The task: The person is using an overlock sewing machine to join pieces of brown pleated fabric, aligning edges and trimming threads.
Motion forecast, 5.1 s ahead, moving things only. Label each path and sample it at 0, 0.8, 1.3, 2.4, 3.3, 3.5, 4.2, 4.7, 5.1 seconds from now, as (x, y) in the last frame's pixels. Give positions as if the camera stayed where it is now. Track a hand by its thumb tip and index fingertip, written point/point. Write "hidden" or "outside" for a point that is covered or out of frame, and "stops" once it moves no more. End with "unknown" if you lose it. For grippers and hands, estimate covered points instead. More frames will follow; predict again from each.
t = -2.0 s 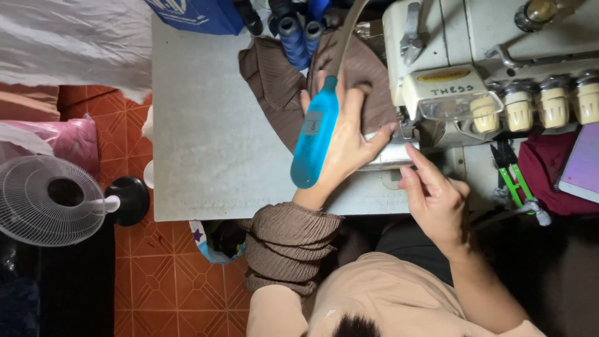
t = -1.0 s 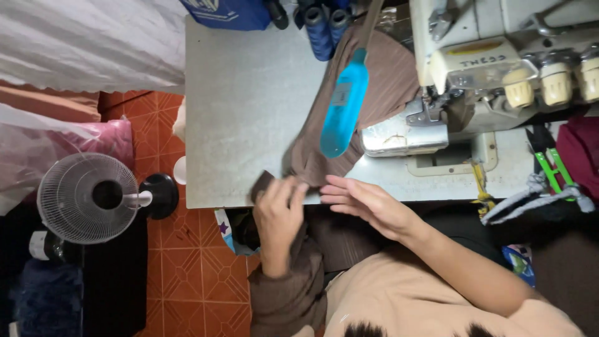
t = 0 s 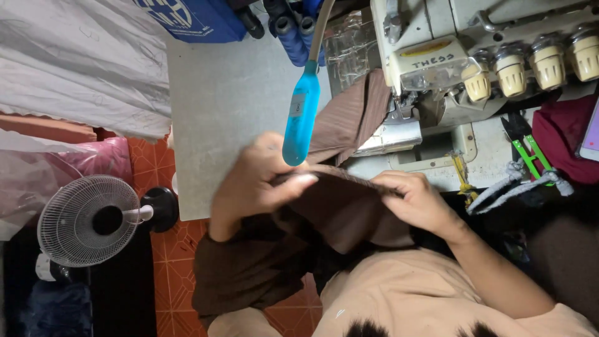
brown pleated fabric piece: (344, 164) (373, 132) (384, 143) (368, 109) (366, 126) (358, 105) (333, 71) (351, 106) (348, 119)
left hand: (309, 180)/(292, 183) (397, 127)/(389, 128) (398, 127)/(392, 128) (411, 177)/(401, 160) (414, 218)/(408, 208) (405, 174)/(406, 155) (398, 125)/(373, 106) (345, 107)/(325, 126) (308, 131)/(307, 125)
right hand: (385, 189)/(369, 194) (405, 176)/(423, 157) (424, 175)/(431, 179) (411, 177)/(402, 169) (418, 210)/(418, 184) (408, 205)/(418, 173) (414, 142)/(407, 128) (524, 156)/(535, 139) (536, 161)/(543, 144)

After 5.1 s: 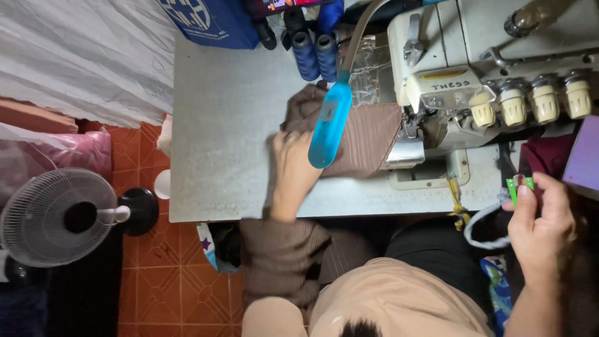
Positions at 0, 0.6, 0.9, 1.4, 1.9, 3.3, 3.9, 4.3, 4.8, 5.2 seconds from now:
brown pleated fabric piece: (356, 136) (362, 171) (368, 171) (371, 160) (370, 194) (372, 140) (373, 133) (369, 135) (370, 134) (386, 151)
green thread snips: (515, 180) (340, 210) (346, 203) (520, 173) (519, 178) stops
left hand: (316, 143)/(315, 137) (315, 210)/(302, 191) (310, 204)/(293, 182) (362, 193)/(359, 199) (317, 216)/(315, 222) (396, 183)/(397, 165) (416, 183)/(421, 164) (414, 181)/(421, 165) (418, 182)/(426, 163) (366, 173)/(352, 139)
right hand: (525, 189)/(531, 174) (350, 218)/(346, 203) (350, 210)/(346, 198) (506, 172)/(531, 163) (397, 197)/(381, 182) (383, 226)/(375, 217) (382, 220)/(375, 217) (383, 218)/(374, 216) (391, 214)/(385, 208) (389, 212)/(384, 210)

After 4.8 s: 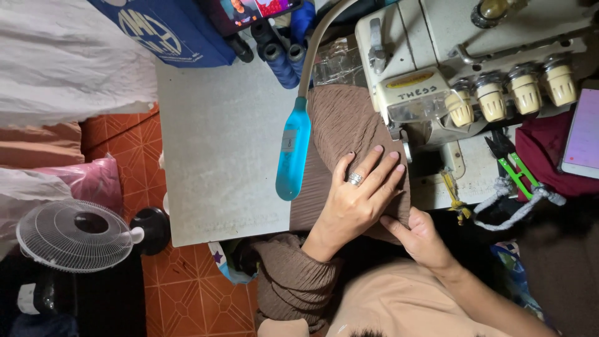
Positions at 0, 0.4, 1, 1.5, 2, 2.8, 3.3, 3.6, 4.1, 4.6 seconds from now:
brown pleated fabric piece: (348, 140) (366, 156) (356, 164) (340, 144) (348, 153) (339, 155) (335, 162) (337, 164) (340, 156) (321, 194)
left hand: (399, 187)/(404, 168) (346, 183)/(328, 151) (238, 183)/(229, 161) (384, 203)/(385, 173) (330, 184)/(325, 166) (315, 173)/(309, 169) (308, 181)/(302, 171) (304, 184)/(298, 176) (301, 183)/(296, 183) (273, 225)/(272, 232)
right hand: (381, 217)/(375, 211) (379, 217)/(374, 215) (375, 217)/(375, 215) (374, 218)/(375, 211) (384, 202)/(380, 196) (378, 198)/(382, 204) (389, 178)/(386, 178) (385, 184)/(386, 177) (380, 189)/(380, 183) (376, 194)/(377, 194)

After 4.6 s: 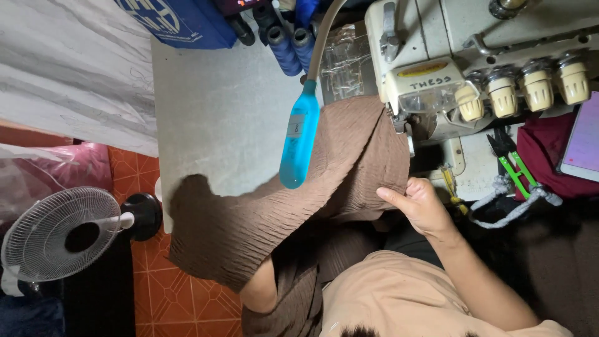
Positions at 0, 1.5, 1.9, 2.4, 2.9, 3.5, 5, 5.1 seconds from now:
brown pleated fabric piece: (318, 187) (357, 152) (359, 151) (357, 156) (356, 154) (352, 152) (335, 143) (335, 148)
left hand: (268, 217)/(266, 224) (345, 215)/(345, 211) (354, 220)/(355, 211) (347, 211)/(340, 213) (351, 213)/(349, 202) (332, 160)/(320, 137) (295, 150)/(290, 169) (293, 152)/(288, 174)
right hand: (375, 189)/(376, 190) (371, 199)/(371, 206) (373, 200)/(372, 203) (366, 197)/(374, 211) (371, 196)/(374, 204) (380, 190)/(376, 185) (521, 175)/(524, 168) (517, 177)/(514, 169)

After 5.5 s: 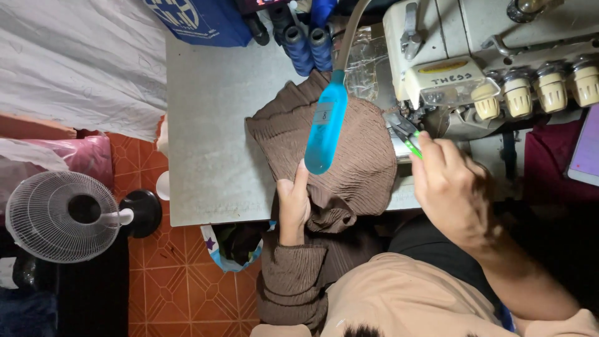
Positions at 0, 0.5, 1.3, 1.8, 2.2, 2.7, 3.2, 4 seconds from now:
brown pleated fabric piece: (342, 154) (225, 196) hidden hidden hidden hidden hidden hidden
brown pleated fabric piece: hidden hidden hidden (336, 252) (326, 257) (361, 108) (385, 161) (391, 148)
green thread snips: (408, 137) (474, 186) (510, 163) stops
left hand: (303, 162)/(309, 155) (226, 242)/(207, 237) (303, 225)/(303, 227) (314, 233)/(315, 235) (293, 229)/(299, 231) (403, 138)/(400, 131) (400, 142)/(391, 142) (404, 141)/(398, 139)
right hand: (418, 151)/(421, 136) (476, 197)/(486, 177) outside/(516, 327) (481, 323)/(455, 297) (385, 272)/(380, 258) (395, 195)/(413, 154) (411, 191)/(434, 166) (409, 191)/(418, 178)

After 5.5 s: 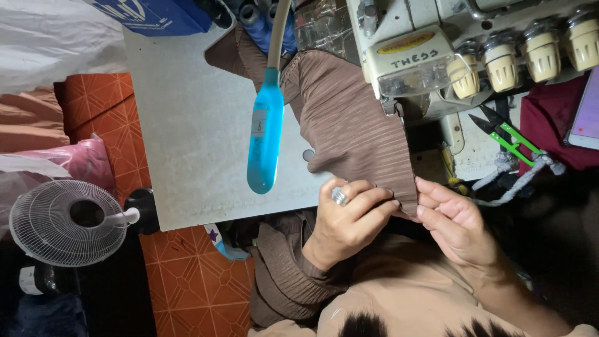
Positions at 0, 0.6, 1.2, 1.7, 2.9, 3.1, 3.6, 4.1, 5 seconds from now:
brown pleated fabric piece: (351, 126) (333, 98) (294, 63) (333, 89) (328, 163) (310, 171) (348, 129) (356, 133) (335, 101)
left hand: (388, 207)/(394, 204) (390, 170)/(390, 150) (369, 114)/(348, 93) (286, 156)/(274, 142) (329, 245)/(315, 234) (246, 153)/(240, 163) (362, 130)/(357, 123) (369, 129)/(359, 130) (387, 145)/(383, 113)
right hand: (415, 211)/(404, 177) (397, 192)/(399, 168) (394, 146)/(386, 127) (400, 185)/(392, 171) (346, 255)/(359, 260) (363, 222)/(377, 225) (390, 169)/(403, 143) (383, 180)/(406, 176) (398, 200)/(404, 200)

